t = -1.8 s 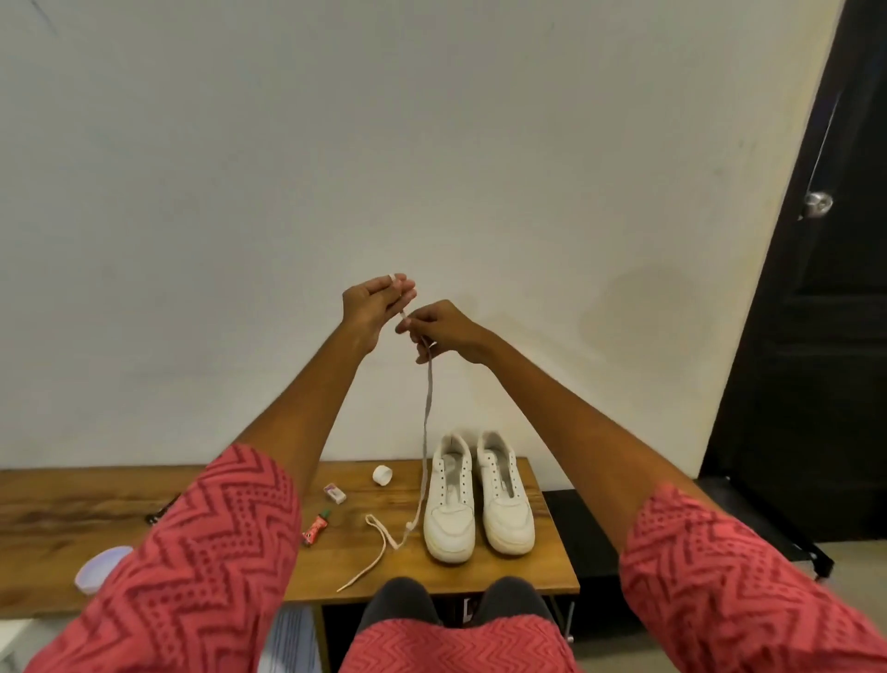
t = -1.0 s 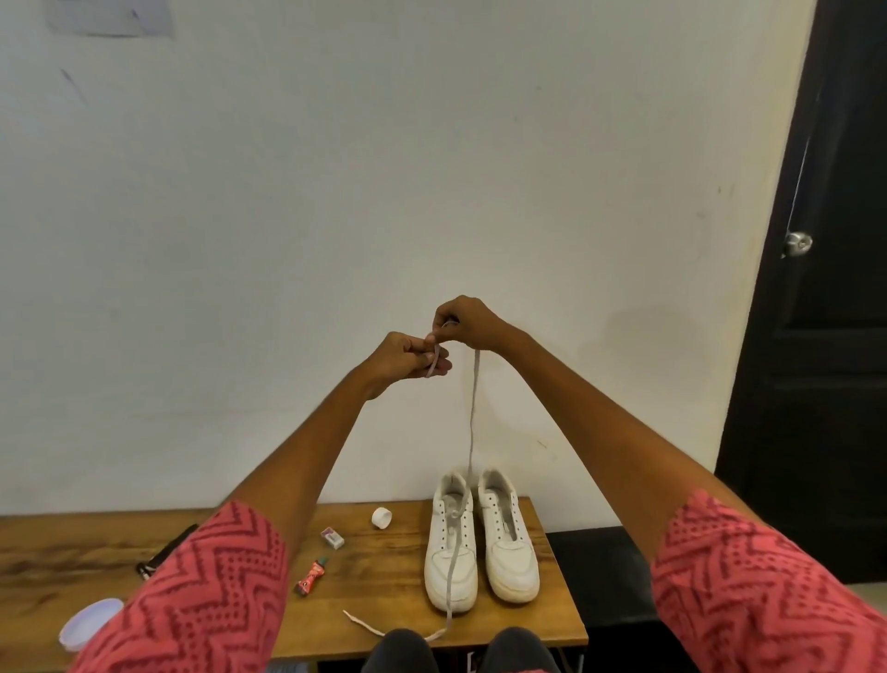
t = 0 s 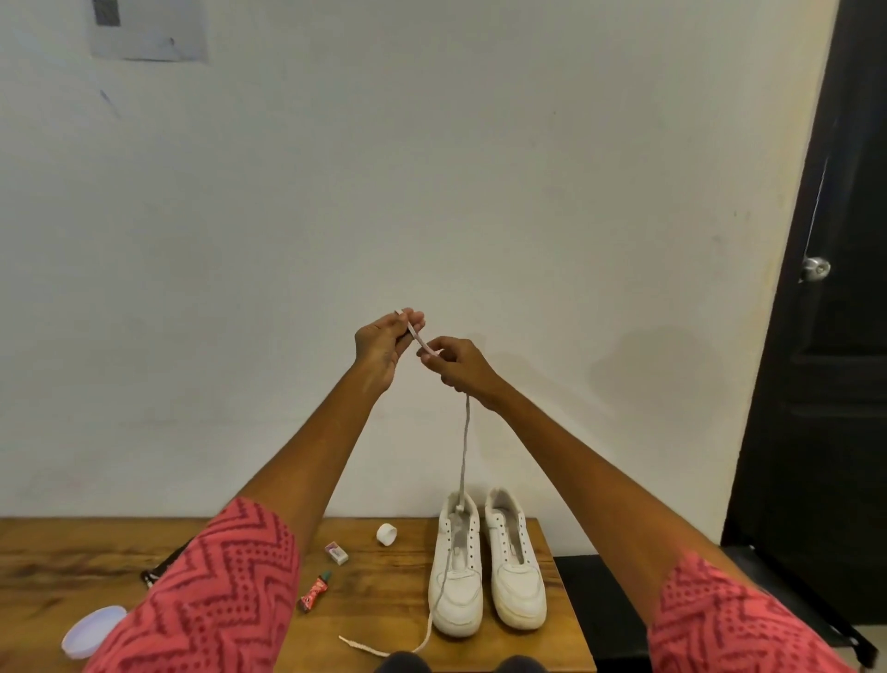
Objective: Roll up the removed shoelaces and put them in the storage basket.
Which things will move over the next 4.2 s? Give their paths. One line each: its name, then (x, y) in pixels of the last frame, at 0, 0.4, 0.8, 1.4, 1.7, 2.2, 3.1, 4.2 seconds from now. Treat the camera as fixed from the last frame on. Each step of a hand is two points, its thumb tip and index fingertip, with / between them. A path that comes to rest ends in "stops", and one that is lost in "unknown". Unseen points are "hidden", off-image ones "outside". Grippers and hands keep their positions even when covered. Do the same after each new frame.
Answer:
white shoelace (old): (464, 451) (457, 446) (478, 432) (480, 435) (491, 431) (457, 431) (502, 412) (460, 416)
left hand: (408, 320)/(413, 315) (430, 354)/(436, 352) (447, 359)/(450, 363) (437, 359)/(442, 363) (454, 351)/(466, 354) (413, 318)/(415, 315) (415, 356)/(426, 360) (404, 331)/(412, 328)
right hand: (426, 349)/(424, 361) (436, 324)/(438, 355) (462, 317)/(464, 341) (453, 317)/(453, 340) (455, 330)/(465, 357) (422, 352)/(421, 377) (469, 342)/(475, 364) (425, 361)/(424, 389)

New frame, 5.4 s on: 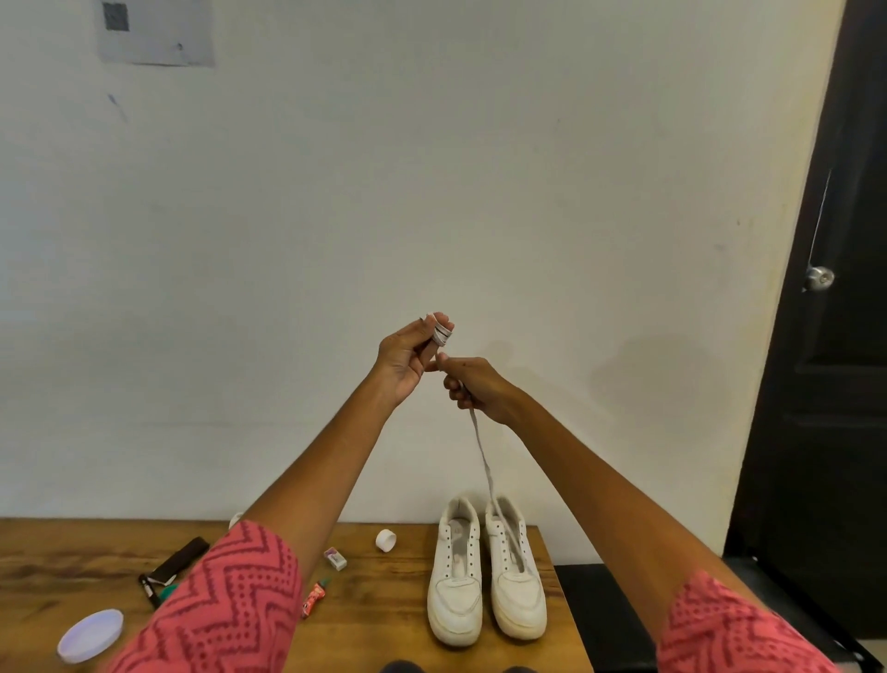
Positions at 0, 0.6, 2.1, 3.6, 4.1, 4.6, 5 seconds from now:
white shoelace (old): (473, 412) (409, 435) (441, 405) (451, 375) (472, 402) (469, 404) (424, 370)
left hand: (434, 319)/(443, 321) (423, 394)/(418, 396) (447, 365)/(457, 365) (428, 323)/(438, 326) (445, 372)/(448, 374) (447, 371)/(454, 377) (421, 340)/(428, 346)
right hand: (437, 358)/(425, 373) (477, 362)/(479, 358) (437, 381)/(426, 388) (449, 350)/(429, 365) (445, 344)/(442, 373) (448, 380)/(451, 387) (423, 386)/(415, 401)

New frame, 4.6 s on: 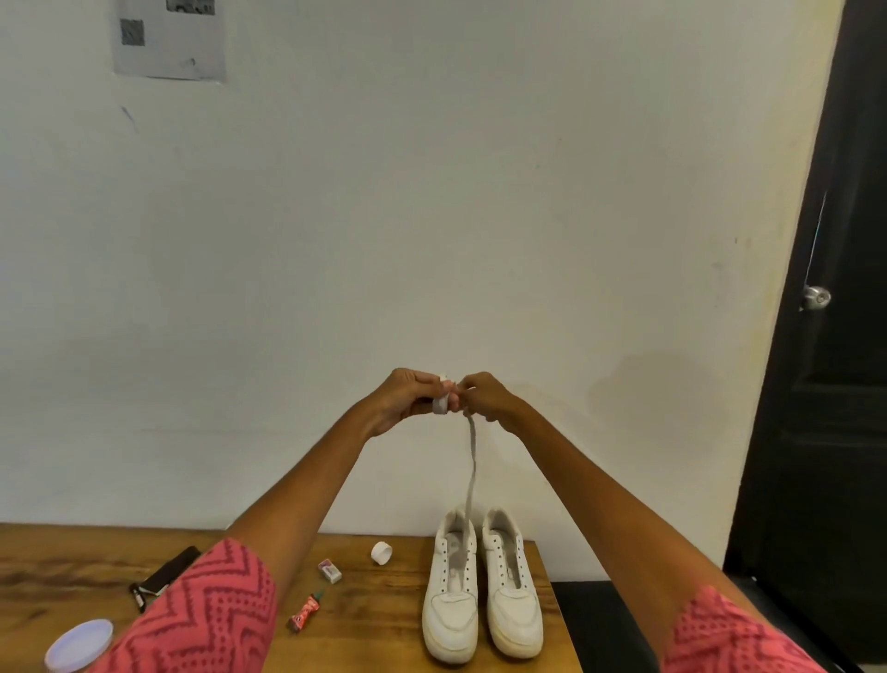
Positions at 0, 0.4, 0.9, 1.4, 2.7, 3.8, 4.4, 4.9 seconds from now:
white shoelace (old): (468, 416) (424, 381) (441, 397) (437, 376) (428, 402) (422, 425) (345, 536) (293, 584)
left hand: (447, 383)/(454, 389) (422, 352)/(429, 357) (442, 388)/(448, 402) (428, 358)/(441, 357) (431, 382)/(441, 388) (418, 445)/(417, 448) (343, 537)/(351, 530) (296, 574)/(308, 573)
right hand: (448, 391)/(451, 399) (423, 397)/(414, 412) (452, 353)/(440, 374) (451, 374)/(425, 432) (438, 394)/(429, 387) (421, 440)/(421, 447) (342, 523)/(338, 517) (287, 561)/(284, 564)

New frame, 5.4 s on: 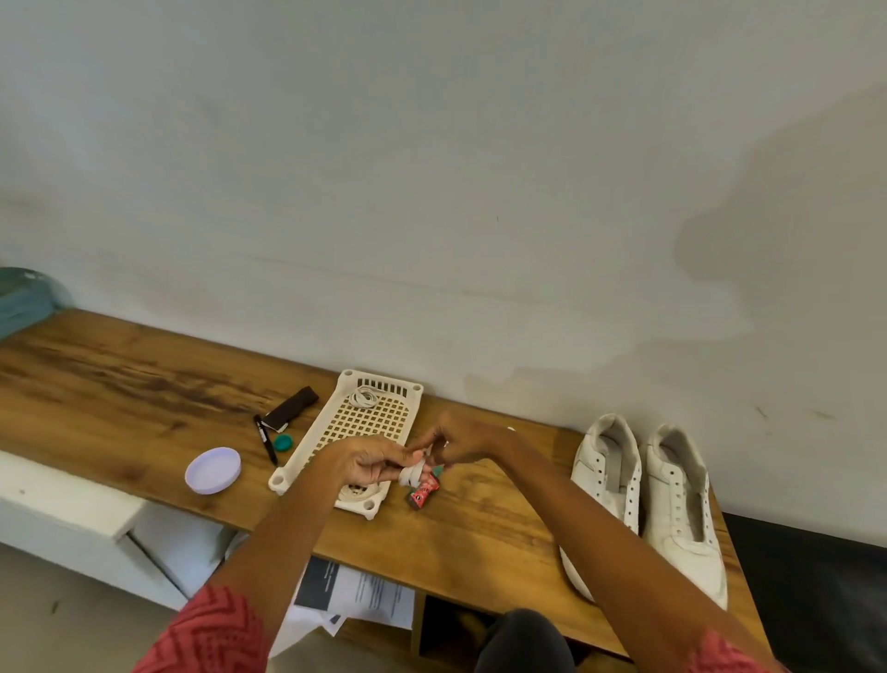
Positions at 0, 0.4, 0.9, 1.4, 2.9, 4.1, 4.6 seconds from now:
white shoelace (old): (413, 473) (408, 448) (395, 415) (389, 405) hidden (395, 404) (395, 404)
white shoelace (new): (328, 477) (328, 477) (328, 477) (328, 477) (328, 477) (338, 442) (496, 428)
left hand: (417, 462)/(426, 464) (409, 433)/(415, 434) (391, 419)/(386, 409) (378, 391)/(378, 386) (345, 406)/(349, 382) (331, 434)/(327, 426) (491, 412)/(484, 394)
right hand: (436, 456)/(415, 444) (416, 429)/(405, 421) (402, 409)/(399, 408) (398, 394)/(401, 398) (369, 391)/(365, 381) (381, 425)/(376, 418) (496, 390)/(497, 391)

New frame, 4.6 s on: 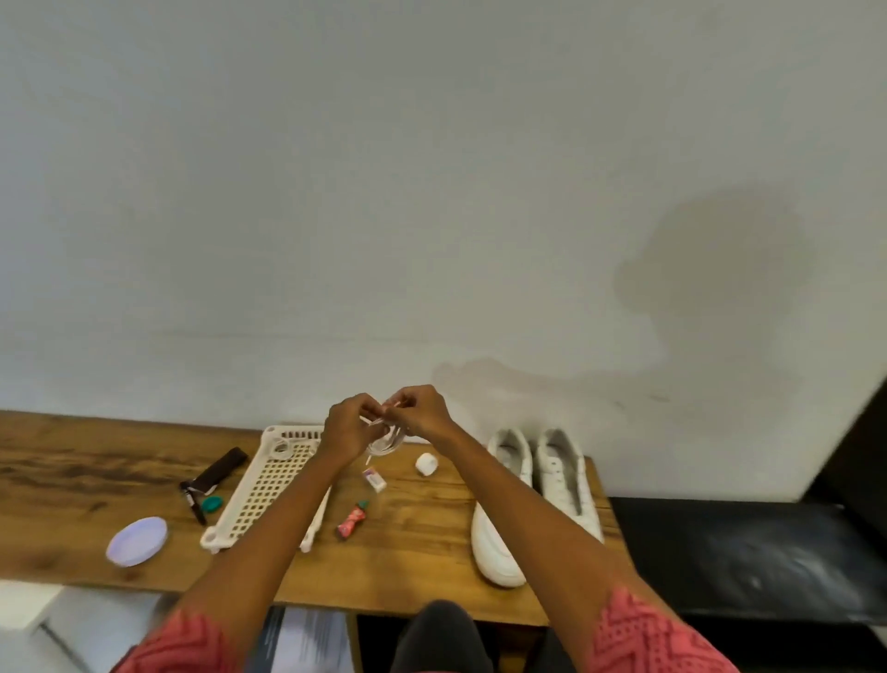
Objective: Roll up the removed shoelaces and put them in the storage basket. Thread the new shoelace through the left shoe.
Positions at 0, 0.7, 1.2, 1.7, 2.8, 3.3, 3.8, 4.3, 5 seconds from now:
white shoelace (new): (385, 438) (515, 458) (460, 456) (469, 454) (464, 398) (496, 415) (518, 364) (563, 420) (437, 573)
left hand: (387, 430)/(381, 416) (511, 359)/(505, 365) (423, 358)/(416, 368) (460, 302)/(473, 305) (480, 331)/(480, 309) (477, 355)/(477, 353) (433, 374)/(430, 382) (382, 453)/(376, 450) (443, 426)/(445, 439)
right hand: (387, 410)/(391, 411) (525, 301)/(521, 311) (650, 206)/(644, 220) (514, 302)/(523, 288) (533, 364)/(537, 348) (498, 377)/(498, 370) (572, 304)/(561, 308) (644, 289)/(635, 290) (517, 437)/(524, 436)

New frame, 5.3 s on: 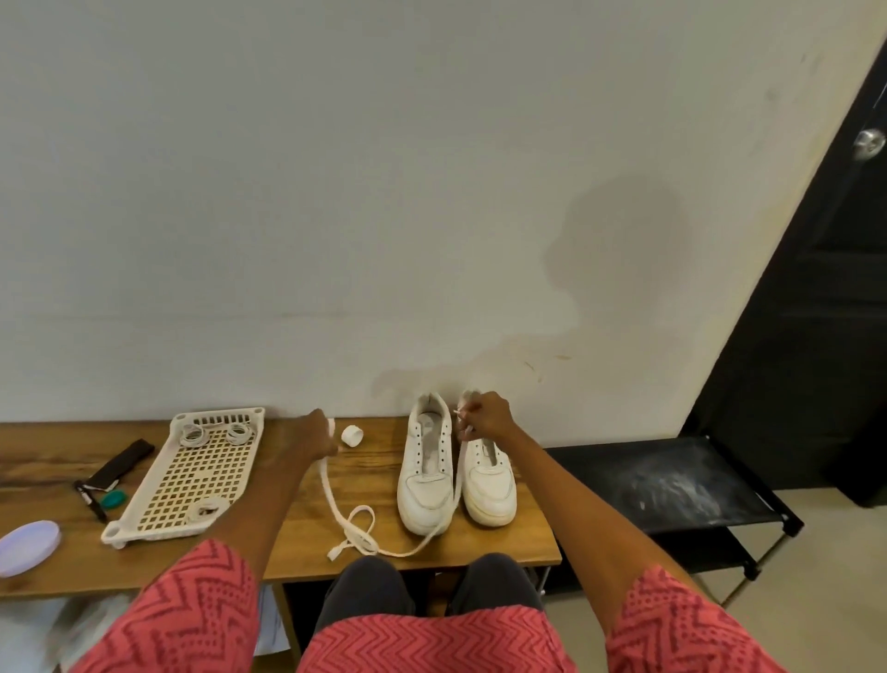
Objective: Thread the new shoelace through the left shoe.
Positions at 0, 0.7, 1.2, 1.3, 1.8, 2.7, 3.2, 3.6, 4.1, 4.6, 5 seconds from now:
white shoelace (new): (360, 534) (368, 531) (354, 508) (354, 509) (348, 506) (369, 518) (357, 509) stops
left hand: (340, 448)/(322, 428) (399, 471)/(400, 467) (426, 460)/(435, 460) (427, 461)/(436, 461) (421, 478)/(434, 471) (413, 408)/(419, 414) (430, 467)/(432, 467) (431, 467)/(434, 467) (429, 467)/(432, 468) (429, 471)/(431, 473) (434, 475)/(435, 476)
right hand: (466, 429)/(463, 428) (454, 456)/(453, 459) (451, 471)/(451, 473) (449, 472)/(450, 473) (450, 475)/(449, 479) (446, 461)/(444, 464) (440, 466)/(444, 474) (444, 467)/(444, 475) (444, 466)/(444, 475) (450, 473)/(447, 469) (440, 472)/(437, 478)

